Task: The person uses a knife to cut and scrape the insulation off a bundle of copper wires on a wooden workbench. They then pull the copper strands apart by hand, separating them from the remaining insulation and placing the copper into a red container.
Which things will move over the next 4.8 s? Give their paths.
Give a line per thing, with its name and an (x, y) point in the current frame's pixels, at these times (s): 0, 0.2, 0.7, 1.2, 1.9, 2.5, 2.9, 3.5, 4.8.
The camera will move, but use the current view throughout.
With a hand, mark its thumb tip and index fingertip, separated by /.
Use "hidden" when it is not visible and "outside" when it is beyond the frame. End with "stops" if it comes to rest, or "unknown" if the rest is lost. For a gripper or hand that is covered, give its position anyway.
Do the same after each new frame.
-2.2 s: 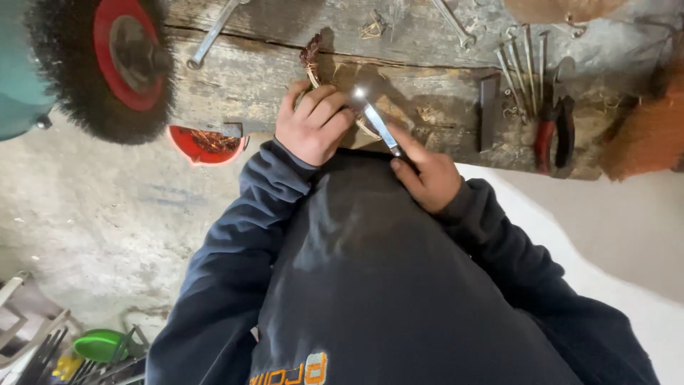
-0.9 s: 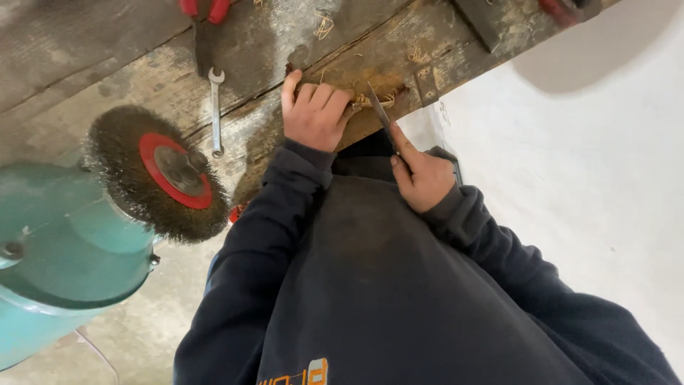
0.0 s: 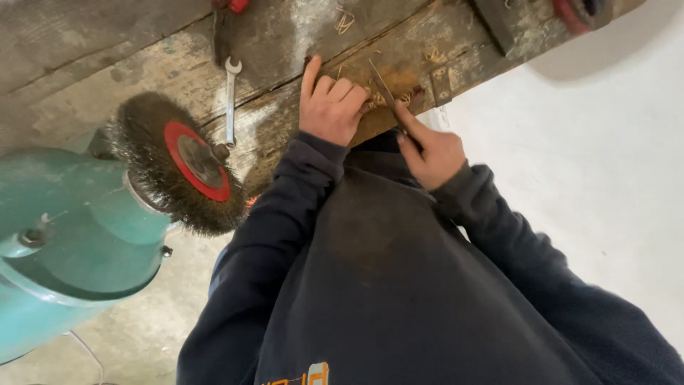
knife with dark handle: (392, 104) (392, 107) (392, 113) (387, 104) (397, 117) (421, 119) (416, 97) (408, 94) (407, 90)
bundle of copper wires: (358, 101) (357, 100) (357, 97) (359, 100) (361, 98) (353, 97) (340, 98) (346, 104) (349, 104)
left hand: (360, 90)/(359, 96) (360, 94)/(358, 97) (362, 104)/(356, 91) (362, 105)/(352, 94) (357, 106)/(352, 94) (375, 112)/(375, 96) (365, 115)/(370, 105) (366, 112)/(339, 93) (367, 115)/(346, 95)
right hand: (401, 140)/(400, 101) (401, 142)/(398, 104) (405, 147)/(399, 111) (401, 136)/(391, 98) (411, 152)/(402, 121) (434, 156)/(435, 125) (446, 112)/(427, 88) (451, 99)/(419, 88) (446, 89)/(414, 83)

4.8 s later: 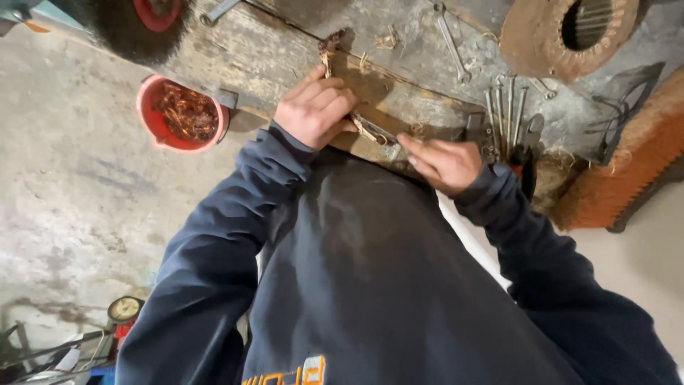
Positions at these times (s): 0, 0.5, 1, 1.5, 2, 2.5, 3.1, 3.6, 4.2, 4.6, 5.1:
knife with dark handle: (390, 137) (429, 117) (434, 118) (398, 148) (397, 144) (394, 143) (394, 142) (395, 145) (393, 141) (409, 136) (392, 136)
left hand: (350, 128)/(353, 99) (347, 141)/(366, 119) (348, 143)/(360, 131) (353, 148)/(367, 128) (364, 126)/(354, 118) (363, 124)/(359, 112) (362, 120)/(356, 111) (360, 121)/(357, 110) (361, 119)/(357, 109) (361, 121)/(356, 113) (364, 125)/(352, 106)
right hand: (413, 160)/(401, 137) (434, 141)/(436, 117) (437, 144)/(446, 113) (408, 174)/(407, 140) (407, 168)/(405, 138) (412, 172)/(404, 142) (413, 170)/(401, 140) (415, 172)/(403, 144) (419, 169)/(400, 148) (428, 165)/(419, 136) (408, 167)/(399, 137)

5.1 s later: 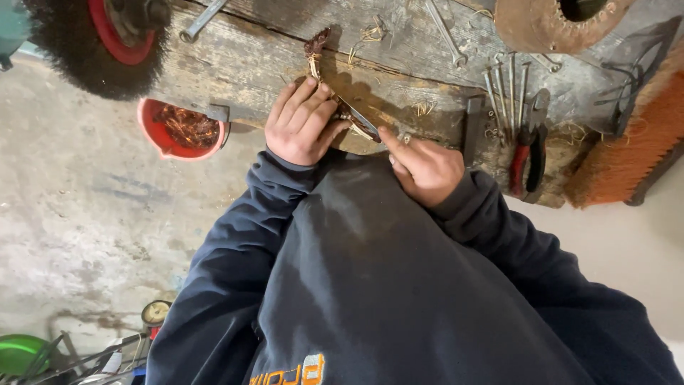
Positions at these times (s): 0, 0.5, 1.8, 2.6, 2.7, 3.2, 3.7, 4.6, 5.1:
knife with dark handle: (375, 129) (373, 130) (368, 131) (377, 135) (370, 130) (364, 128) stops
right hand: (394, 160)/(381, 129) (393, 158)/(380, 128) (392, 163)/(373, 132) (402, 164)/(386, 138) (391, 158)/(377, 133) (389, 157)/(371, 129) (377, 156)/(362, 123) (384, 160)/(367, 127) (386, 164)/(369, 132)

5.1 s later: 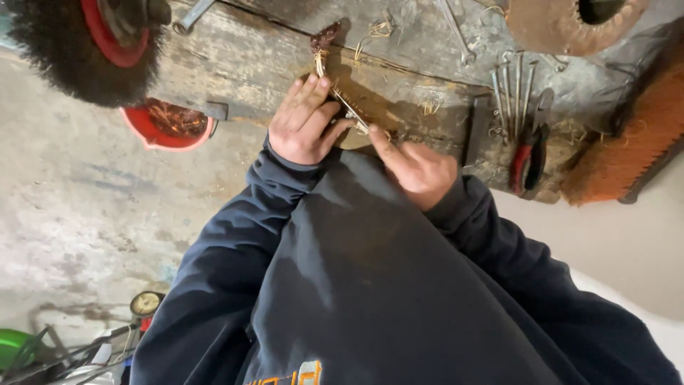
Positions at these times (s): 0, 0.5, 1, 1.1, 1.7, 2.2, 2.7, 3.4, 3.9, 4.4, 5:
knife with dark handle: (367, 126) (366, 129) (366, 123) (365, 121) (388, 136) (376, 126) (370, 130) (362, 115) (359, 117) (359, 125) (397, 118)
left hand: (349, 120)/(333, 103) (348, 120)/(334, 101) (349, 122)/(331, 97) (349, 122)/(328, 93) (350, 124)/(333, 82) (341, 120)/(338, 98) (335, 122)/(337, 100) (327, 121)/(330, 96) stops
right hand: (390, 163)/(373, 130) (390, 164)/(375, 129) (379, 158)/(374, 121) (376, 155)/(372, 118) (403, 162)/(393, 127) (385, 150)/(377, 116) (380, 157)/(376, 123) (370, 151)/(368, 113) (369, 154)/(365, 115) (366, 155)/(363, 120) (397, 150)/(407, 112)

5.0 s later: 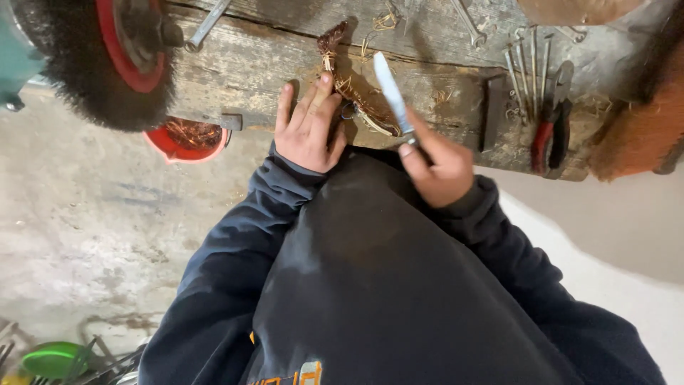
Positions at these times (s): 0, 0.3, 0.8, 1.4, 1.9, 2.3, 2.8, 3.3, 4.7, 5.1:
knife with dark handle: (402, 114) (421, 75) (417, 66) stops
bundle of copper wires: (347, 95) (349, 95) (344, 95) (349, 94) (348, 97) (346, 95) (348, 92) (354, 84) (389, 85) (382, 122)
left hand: (339, 123)/(333, 94) (338, 122)/(332, 84) (313, 89)/(307, 56) (339, 67)/(326, 31) (336, 67)/(326, 29) (331, 64)/(322, 28) (326, 68)/(315, 33) (330, 71)/(317, 38) (302, 35)/outside (366, 128)/(399, 91)
right hand: (405, 146)/(411, 106) (432, 112)/(431, 76) (393, 120)/(400, 96) (367, 126)/(372, 99) (370, 118)/(373, 100) (369, 119)/(374, 99) (368, 127)/(379, 118) (375, 116)/(384, 121) (404, 109)/(410, 116) (387, 132)/(384, 123)

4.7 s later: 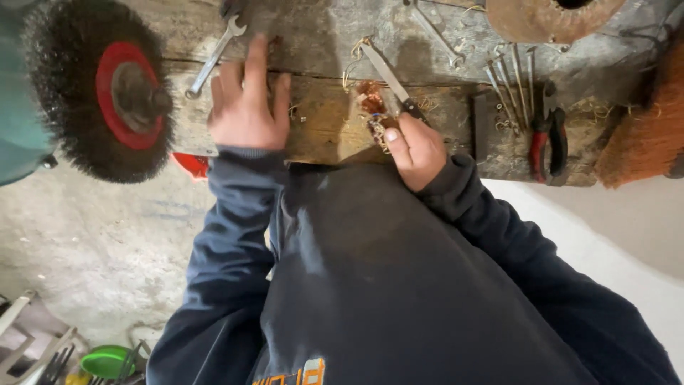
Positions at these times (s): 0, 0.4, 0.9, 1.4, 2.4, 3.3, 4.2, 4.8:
bundle of copper wires: (373, 108) (367, 146) (357, 166) (341, 159) (352, 131) (349, 123) (351, 127) (357, 162)
small clump of insulation and string: hidden hidden hidden (385, 175) (389, 125) (384, 134) stops
left hand: (282, 76)/(259, 35) (350, 155)/(376, 119) (349, 179)/(358, 160) (328, 174)/(339, 153) (331, 151)/(334, 126) (335, 144)/(335, 123) (334, 147)/(351, 137) (357, 175)/(356, 164)
right hand: (389, 131)/(398, 135) (374, 154)/(372, 144) (371, 176)/(371, 165) (397, 182)/(384, 138) (375, 138)/(389, 118) (421, 94)/(414, 91) (407, 107)/(403, 96) (359, 172)/(365, 140)

